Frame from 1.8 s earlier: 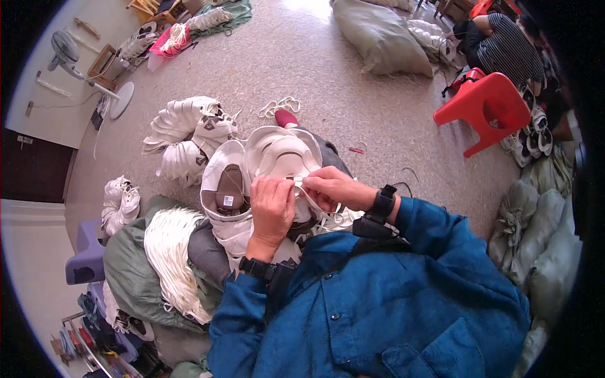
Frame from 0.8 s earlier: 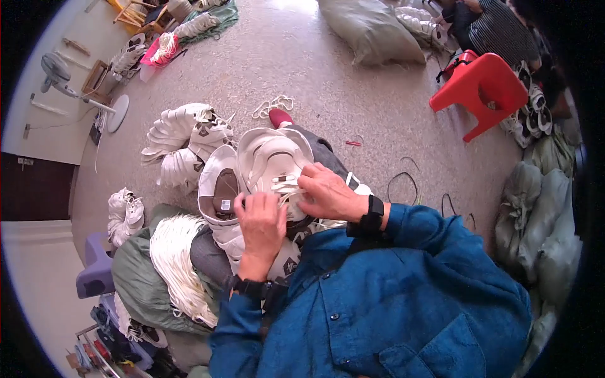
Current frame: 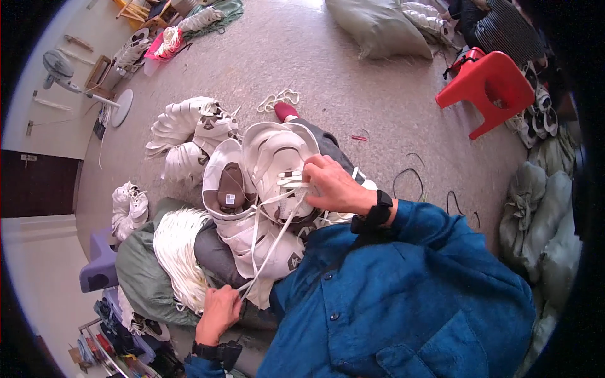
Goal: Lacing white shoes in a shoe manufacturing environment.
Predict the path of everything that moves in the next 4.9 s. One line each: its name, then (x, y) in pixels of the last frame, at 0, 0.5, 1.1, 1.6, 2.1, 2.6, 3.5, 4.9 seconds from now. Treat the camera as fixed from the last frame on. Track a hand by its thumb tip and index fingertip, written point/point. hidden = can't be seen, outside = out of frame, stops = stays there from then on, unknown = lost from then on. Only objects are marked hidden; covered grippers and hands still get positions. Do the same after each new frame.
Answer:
white shoelace: (279, 206) (293, 188) (281, 200) (300, 177) (298, 178) (301, 179) (295, 176) (323, 184)
left hand: (241, 300)/(237, 299) (278, 223)/(276, 208) (268, 212)/(269, 199) (262, 209)/(265, 201) (268, 191)/(268, 190) (278, 194)/(278, 189) (274, 200)/(266, 186) (278, 198)/(273, 186)
right hand: (311, 196)/(310, 180) (313, 194)/(309, 176) (293, 195)/(282, 182) (359, 117)/(350, 123) (366, 142)/(362, 140) (325, 178)/(318, 171) (291, 201)/(287, 192) (423, 176)/(428, 179)

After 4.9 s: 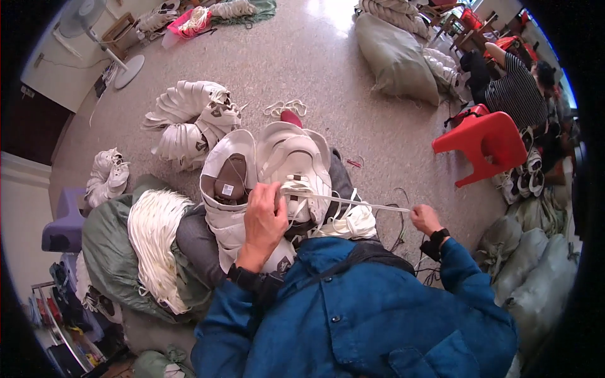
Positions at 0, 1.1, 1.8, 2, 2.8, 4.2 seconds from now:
white shoelace: (321, 197) (298, 189) (298, 189) (297, 188) (310, 179) (323, 186)
left hand: (281, 198)/(280, 185) (281, 199)/(280, 188) (295, 208)/(302, 196) (296, 208)/(300, 196) (298, 195)/(298, 188) (282, 206)/(286, 199)
right hand: (411, 210)/(414, 213) (322, 197)/(323, 196) (321, 203)/(323, 198) (321, 197)/(324, 194) (328, 178)/(326, 173) (387, 182)/(382, 180)

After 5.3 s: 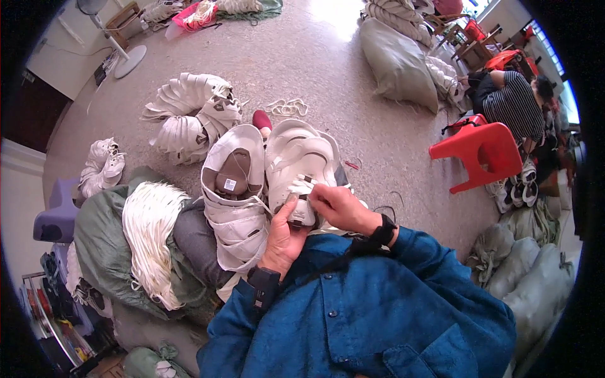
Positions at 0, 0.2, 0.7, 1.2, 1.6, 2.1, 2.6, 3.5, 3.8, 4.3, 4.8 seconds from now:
white shoe upper: (303, 182) (305, 182) (306, 183) (301, 182) (295, 192) (281, 189) (301, 183) (306, 205) (305, 206) (304, 183) (307, 183)
white shoelace: (303, 188) (304, 187) (305, 187) (302, 184) (298, 192) (249, 197) (296, 192) (260, 202) (228, 195) (285, 189) (306, 200)
left hand: (293, 197)/(299, 190) (293, 197)/(299, 190) (295, 198)/(300, 191) (308, 208)/(305, 196) (307, 207)/(305, 196) (302, 206)/(301, 200) (299, 200)/(299, 194) (298, 193)/(299, 187) (291, 193)/(299, 189) (299, 200)/(307, 196) (299, 196)/(302, 191)
right hand: (314, 204)/(315, 201) (312, 200)/(315, 197) (316, 198)/(315, 193) (310, 195)/(312, 189) (283, 166)/(287, 169) (180, 150)/(193, 147) (315, 208)/(317, 202) (264, 199)/(267, 208) (244, 196)/(244, 202) (310, 204)/(316, 205) (358, 222)/(361, 226)

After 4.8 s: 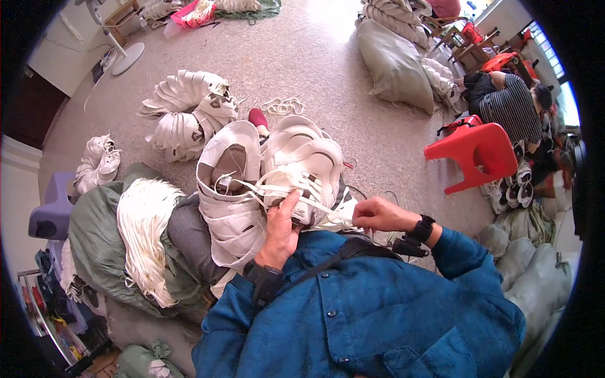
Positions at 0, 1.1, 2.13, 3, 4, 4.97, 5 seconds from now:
white shoe upper: (303, 180) (300, 180) (303, 178) (301, 178) (303, 179) (292, 171) (292, 170)
white shoelace: (302, 197) (282, 185) (285, 185) (289, 182) (314, 198) (290, 181) (288, 179)
left hand: (295, 192)/(298, 188) (301, 201)/(300, 191) (302, 215)/(299, 197) (293, 194)/(296, 189) (289, 195)/(296, 190) (270, 184)/(270, 175) (269, 186)/(269, 179)
right hand: (354, 219)/(357, 223) (304, 194)/(306, 192) (307, 198)/(312, 196) (310, 204)/(314, 199) (396, 220)/(400, 220) (316, 203)/(323, 205) (314, 200)/(321, 201)

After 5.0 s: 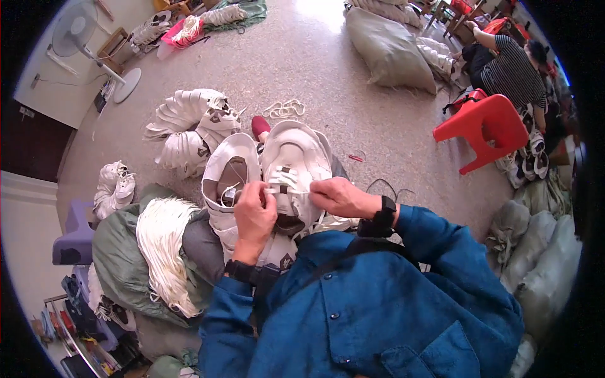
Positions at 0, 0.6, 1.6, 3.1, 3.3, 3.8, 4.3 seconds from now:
white shoe upper: (288, 175) (293, 176) (304, 175) stops
white shoelace: (286, 184) (311, 186) (310, 190) (297, 192) (297, 194) (304, 188) (286, 208)
left hand: (269, 193)/(267, 186) (301, 207)/(302, 201) (310, 204)/(311, 199) (266, 213)/(265, 212) (272, 221)/(271, 220) (294, 178)/(301, 180) (194, 226)/(194, 234)
right hand: (314, 201)/(323, 202) (383, 154)/(379, 178) (332, 206)/(326, 206) (319, 206)/(324, 190) (323, 196)/(324, 186) (312, 213)/(321, 200) (324, 201)/(329, 196)

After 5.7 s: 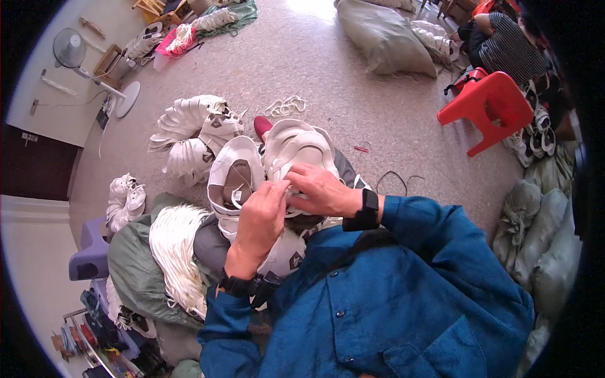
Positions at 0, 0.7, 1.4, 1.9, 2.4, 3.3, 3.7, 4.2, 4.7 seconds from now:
white shoelace: (286, 187) (314, 174) (314, 174) (308, 180) (294, 182) (309, 189) (306, 189) (306, 191) (312, 183)
left hand: (281, 196)/(285, 180) (276, 193)/(278, 189) (285, 187)/(284, 187) (290, 199)/(286, 184) (286, 189)/(286, 184) (288, 188)/(288, 180) (291, 199)/(283, 175) (289, 199)/(281, 183) (317, 202)/(317, 193)
right hand: (294, 194)/(292, 184) (359, 144)/(355, 148) (365, 151)/(361, 155) (312, 199)/(310, 195) (297, 196)/(302, 190) (362, 184)/(365, 184) (325, 201)/(330, 200) (330, 205)/(334, 203) (333, 184)/(333, 188)

